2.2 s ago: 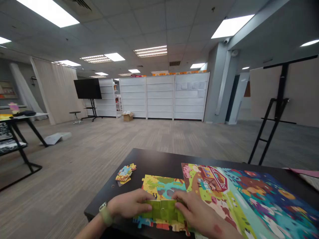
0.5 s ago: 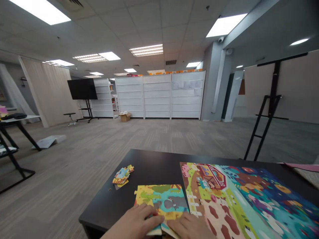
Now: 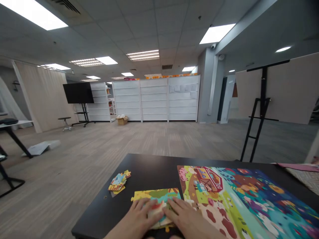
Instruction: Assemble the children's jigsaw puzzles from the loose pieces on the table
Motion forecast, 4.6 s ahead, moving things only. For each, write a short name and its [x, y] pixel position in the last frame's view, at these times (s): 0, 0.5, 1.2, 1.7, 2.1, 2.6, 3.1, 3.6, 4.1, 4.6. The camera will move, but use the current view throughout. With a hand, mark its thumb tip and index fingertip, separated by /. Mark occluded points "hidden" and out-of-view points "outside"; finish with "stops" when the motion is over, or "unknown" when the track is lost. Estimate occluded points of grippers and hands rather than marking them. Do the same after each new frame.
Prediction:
yellow safari animal jigsaw puzzle: [158, 206] [159, 219] [158, 216] [160, 213] [165, 221] [154, 216] [148, 210] [137, 212] [151, 208] [160, 209]
left hand: [150, 227]/[165, 215] [153, 238]/[162, 232] [153, 235]/[162, 226] [146, 216]/[158, 209] [145, 233]/[155, 221] [150, 234]/[153, 198] [130, 217]/[137, 196] [131, 228]/[134, 205] [132, 216]/[139, 197] [165, 232]/[164, 196]

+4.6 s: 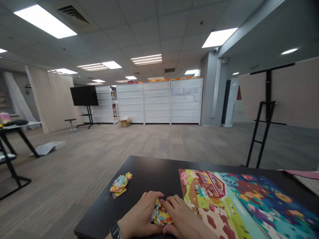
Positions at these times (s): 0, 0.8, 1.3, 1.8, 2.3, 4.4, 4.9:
yellow safari animal jigsaw puzzle: [160, 213] [173, 219] [164, 213] [168, 217] [166, 204] [158, 181] [151, 175]
left hand: [165, 236]/[165, 200] [176, 238]/[178, 199] [158, 223]/[158, 195] outside/[165, 200] [159, 234]/[164, 191] [136, 184]/[128, 171] [125, 192]/[128, 178]
right hand: [164, 236]/[160, 204] outside/[172, 197] [169, 213]/[174, 196] [170, 235]/[166, 199] [168, 222]/[159, 196] [156, 181]/[154, 177] [145, 167]/[141, 163]

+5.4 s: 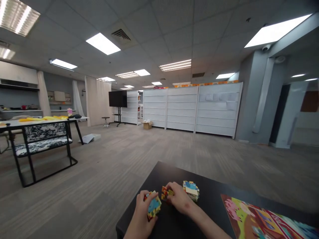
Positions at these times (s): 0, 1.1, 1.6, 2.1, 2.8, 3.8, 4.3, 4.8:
yellow safari animal jigsaw puzzle: [191, 191] [191, 191] [195, 194] [174, 188] stops
small pile of loose puzzle pieces: [153, 204] [189, 180] [194, 186] hidden hidden hidden hidden hidden
farm jigsaw puzzle with cow and barn: [259, 220] [259, 220] [259, 220] [259, 220] outside outside outside outside
left hand: [152, 221]/[158, 194] [189, 178]/[188, 173] [192, 180]/[190, 180] [169, 171]/[166, 168] [232, 217]/[231, 205] [227, 211]/[228, 208] outside outside
right hand: [167, 198]/[165, 193] [220, 226]/[212, 208] [201, 180]/[196, 178] [201, 197]/[203, 179] [264, 231]/[254, 216] unknown

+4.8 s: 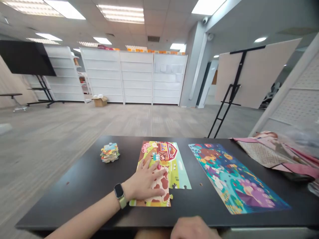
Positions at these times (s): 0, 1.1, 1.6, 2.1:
farm jigsaw puzzle with cow and barn: [160, 171] [161, 160] [160, 175] [159, 178]
left hand: [166, 194]/[168, 171] [154, 191]/[159, 185] [149, 208]/[152, 207] [137, 209]/[146, 206]

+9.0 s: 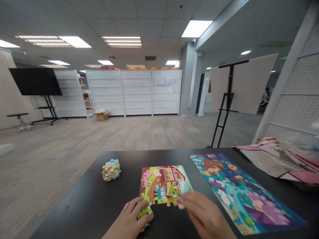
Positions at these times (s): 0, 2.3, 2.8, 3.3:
farm jigsaw puzzle with cow and barn: [163, 187] hidden [162, 197] [168, 191]

